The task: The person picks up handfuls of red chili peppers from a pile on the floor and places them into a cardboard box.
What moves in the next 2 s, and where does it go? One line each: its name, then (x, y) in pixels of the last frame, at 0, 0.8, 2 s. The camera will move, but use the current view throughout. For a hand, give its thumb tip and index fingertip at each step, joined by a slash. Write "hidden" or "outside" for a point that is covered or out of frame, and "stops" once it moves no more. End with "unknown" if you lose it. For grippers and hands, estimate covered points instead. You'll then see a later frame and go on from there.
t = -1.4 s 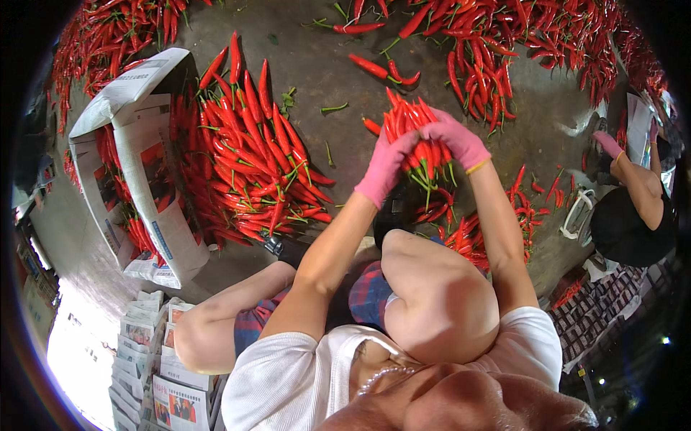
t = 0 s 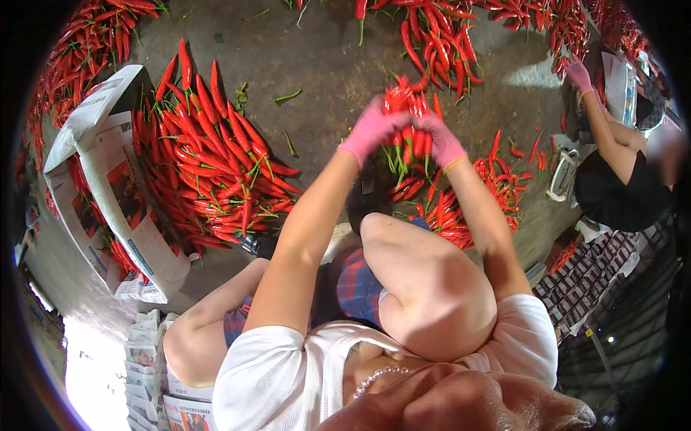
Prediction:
bunch of red chili peppers: (408, 124) (434, 159) (394, 103)
left hand: (407, 119)/(398, 104) (421, 144)/(431, 142) (397, 86)/(398, 72)
right hand: (416, 125)/(400, 102) (430, 142)/(421, 149) (403, 82)/(385, 80)

